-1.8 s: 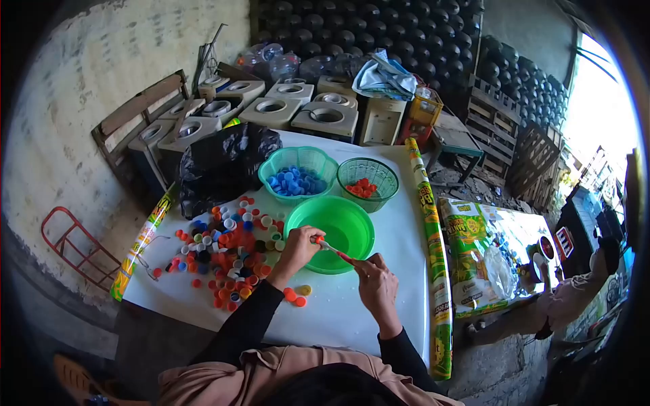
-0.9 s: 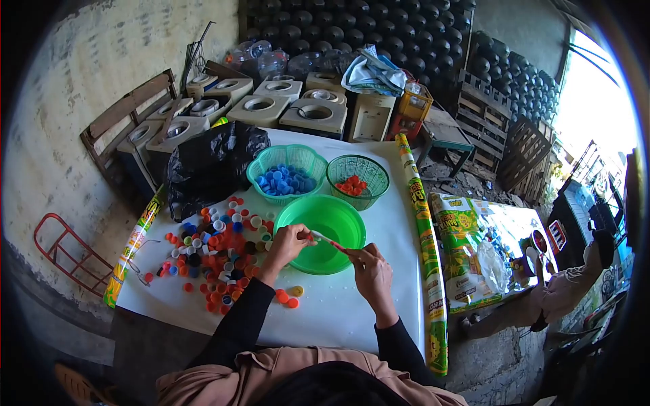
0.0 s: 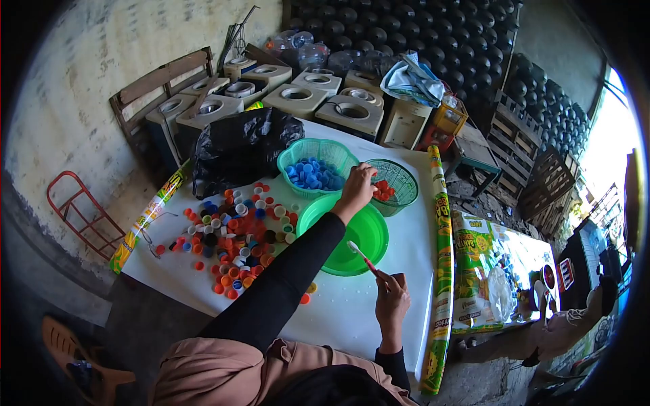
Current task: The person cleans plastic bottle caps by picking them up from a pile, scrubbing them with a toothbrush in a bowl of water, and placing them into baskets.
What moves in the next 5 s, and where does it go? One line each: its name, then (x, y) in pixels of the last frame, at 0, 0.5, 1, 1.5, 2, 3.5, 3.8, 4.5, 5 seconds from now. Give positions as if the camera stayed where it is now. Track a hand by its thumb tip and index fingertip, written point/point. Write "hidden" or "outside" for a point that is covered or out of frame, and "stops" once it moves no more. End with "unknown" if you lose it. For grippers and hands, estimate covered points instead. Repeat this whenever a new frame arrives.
red and white toothbrush: (367, 261) (361, 259) (361, 260) (359, 260) (357, 245) (350, 248) (353, 250) (358, 264) (366, 266)
orange bottle cap: hidden hidden hidden (275, 219) (310, 237) (326, 235) (325, 233) (325, 221) (382, 185)
left hand: (375, 184)/(375, 173) (263, 210)/(268, 208) (263, 210)/(267, 207) (269, 215)/(273, 211) (306, 238)/(311, 231) (327, 239)/(327, 226) (325, 240)/(324, 230) (326, 226)/(331, 217) (377, 187)/(387, 178)
right hand: (379, 279)/(380, 271) (374, 278)/(375, 271) (374, 280)/(374, 273) (374, 277)/(373, 271) (371, 261)/(368, 253) (361, 265)/(354, 257) (364, 268)/(361, 261) (368, 285)/(369, 277) (379, 283)/(377, 275)

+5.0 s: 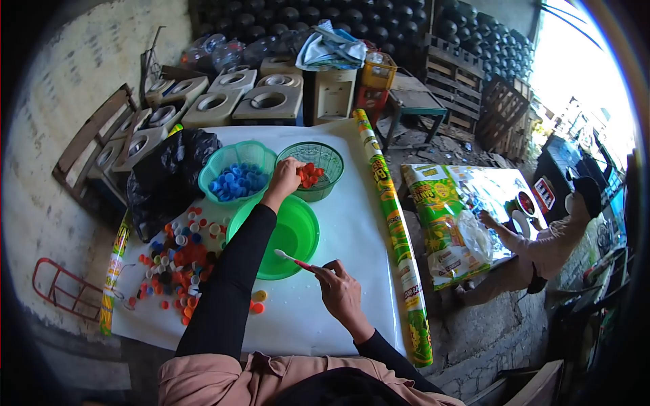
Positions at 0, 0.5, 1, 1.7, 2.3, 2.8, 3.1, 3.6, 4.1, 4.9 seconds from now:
red and white toothbrush: (299, 263) (294, 261) (293, 259) (288, 258) (273, 250) (279, 250) (272, 242) (291, 244) (274, 249) (278, 249)
pale blue bottle cap: hidden hidden hidden hidden (196, 240) (195, 236) (236, 229) (259, 229) (261, 239) (265, 240)
left hand: (296, 174)/(304, 162) (188, 242)/(185, 234) (178, 245)/(175, 238) (195, 243)/(195, 234) (197, 248)/(193, 238) (198, 240)/(194, 229) (232, 228)/(238, 223) (261, 233)/(261, 221) (265, 245)/(263, 234) (261, 243)/(261, 234)
right hand: (318, 276)/(313, 269) (317, 273)/(312, 264) (314, 279)/(311, 271) (305, 276)/(304, 267) (286, 257)/(283, 250) (295, 262)/(292, 255) (287, 260)/(286, 252) (299, 255)/(297, 248) (286, 261)/(280, 255) (293, 259)/(288, 253)

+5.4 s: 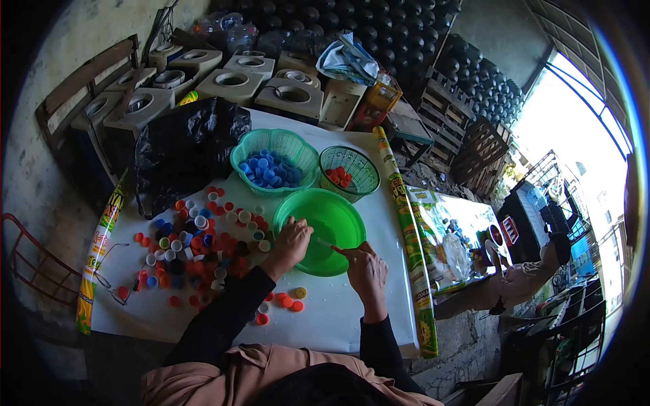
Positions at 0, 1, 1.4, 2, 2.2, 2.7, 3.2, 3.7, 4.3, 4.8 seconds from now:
pale blue bottle cap: (307, 232) (304, 224) (310, 222) (315, 225) (317, 224) (270, 172) hidden hidden hidden hidden
bright blue bottle cap: hidden hidden hidden hidden hidden hidden hidden hidden (218, 215) (271, 240)
left hand: (303, 239)/(309, 233) (306, 227)/(309, 220) (306, 229)/(310, 221) (307, 222)/(309, 216) (308, 222)/(310, 215) (274, 174)/(276, 162) (201, 213)/(197, 206) (206, 216)/(201, 211) (211, 212)/(213, 210) (265, 232)/(273, 231)
right hand: (349, 254)/(343, 250) (349, 256)/(344, 250) (350, 253)/(348, 247) (355, 264)/(354, 258) (356, 264)/(354, 258) (355, 263)/(355, 256) (355, 267)/(354, 258) (356, 280)/(357, 268) (358, 280)/(358, 272) (342, 261)/(342, 257)

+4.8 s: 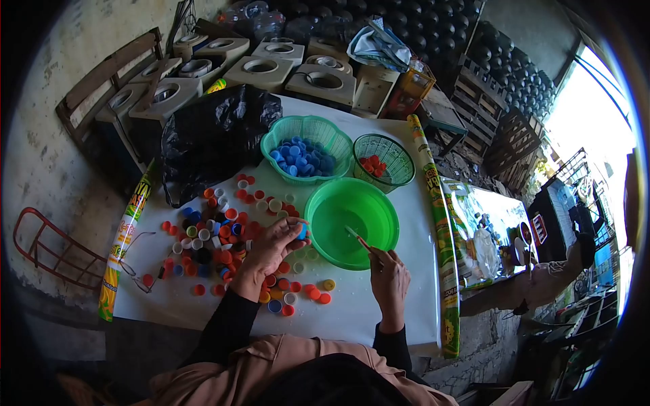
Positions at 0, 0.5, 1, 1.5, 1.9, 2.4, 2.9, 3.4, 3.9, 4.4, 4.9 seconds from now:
red and white toothbrush: (363, 242) (363, 244) (362, 244) (369, 244) (357, 240) (368, 234) (363, 241) (374, 243) (370, 240) (380, 242) (380, 244)
bright blue bottle cap: (302, 231) (337, 222) (333, 222) (334, 226) (332, 225) (332, 223) (334, 223) (337, 223) (336, 225) (328, 173) hidden
left hand: (296, 224)/(304, 222) (331, 219)/(337, 215) (337, 232)/(339, 212) (335, 235)/(336, 219) (332, 231)/(334, 216) (333, 233)/(335, 212) (339, 231)/(335, 218) (339, 229)/(337, 213) (338, 232)/(337, 214) (328, 181)/(328, 163) (229, 218)/(230, 207)
right hand: (373, 256)/(374, 251) (376, 276)/(375, 260) (378, 272)/(376, 256) (382, 257)/(380, 247) (376, 260)/(372, 250) (385, 254)/(381, 245) (381, 256)/(378, 248) (385, 253)/(381, 246) (387, 258)/(384, 250) (396, 266)/(394, 256) (394, 267)/(393, 258)

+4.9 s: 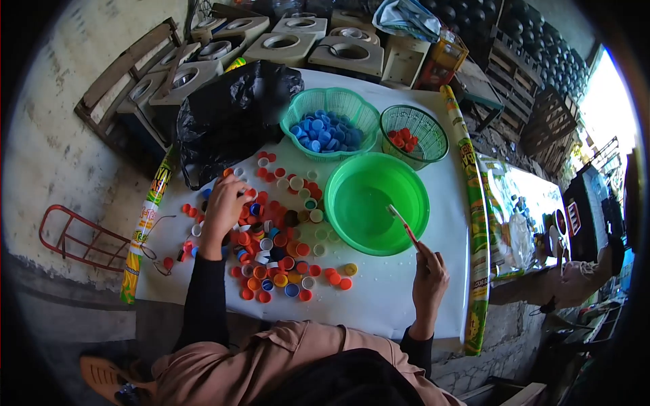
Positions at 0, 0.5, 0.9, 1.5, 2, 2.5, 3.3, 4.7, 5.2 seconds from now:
red and white toothbrush: (407, 228) (389, 226) (388, 219) (397, 223) (387, 224) (399, 221) (401, 221) (385, 227) (391, 227)
light blue bottle cap: hidden (231, 204) (336, 192) (363, 198) (366, 193) (363, 194) (365, 209) hidden hidden
blue bottle cap: (206, 194) (206, 194) (206, 194) (206, 194) (206, 194) (206, 194) (206, 194) (205, 192) (259, 214)
left hand: (246, 198)/(246, 187) (231, 208)/(229, 196) (334, 196)/(333, 185) (362, 201)/(358, 197) (363, 185)/(367, 191) (366, 201)/(363, 186) (365, 215)/(370, 196) (209, 192)/(206, 185) (266, 220)/(269, 208)
right hand: (420, 254)/(420, 244) (406, 239)/(404, 231) (407, 247)/(404, 234) (410, 247)/(407, 234) (403, 247)/(400, 233) (412, 241)/(409, 231) (416, 245)/(415, 235) (402, 240)/(401, 234) (406, 246)/(406, 239)

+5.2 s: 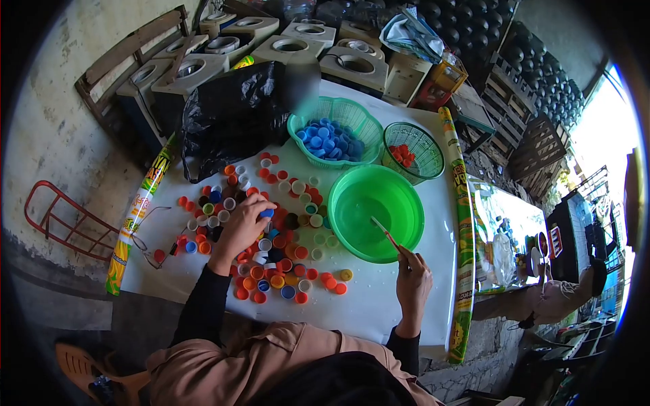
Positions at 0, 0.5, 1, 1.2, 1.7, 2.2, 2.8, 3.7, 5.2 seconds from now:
blue bottle cap: (266, 213) (268, 230) (220, 246) (229, 251) (234, 249) (235, 247) (235, 247) hidden hidden
orange bottle cap: (312, 274) (312, 274) (312, 274) (312, 274) (312, 274) (312, 274) (312, 274) hidden (315, 236)
left hand: (269, 220)/(272, 209) (266, 240)/(270, 228) (229, 255)/(227, 244) (236, 260)/(236, 247) (231, 256)/(236, 250) (233, 254)/(235, 247) (241, 250)/(241, 242) (325, 290)/(334, 275) (315, 243)/(314, 229)

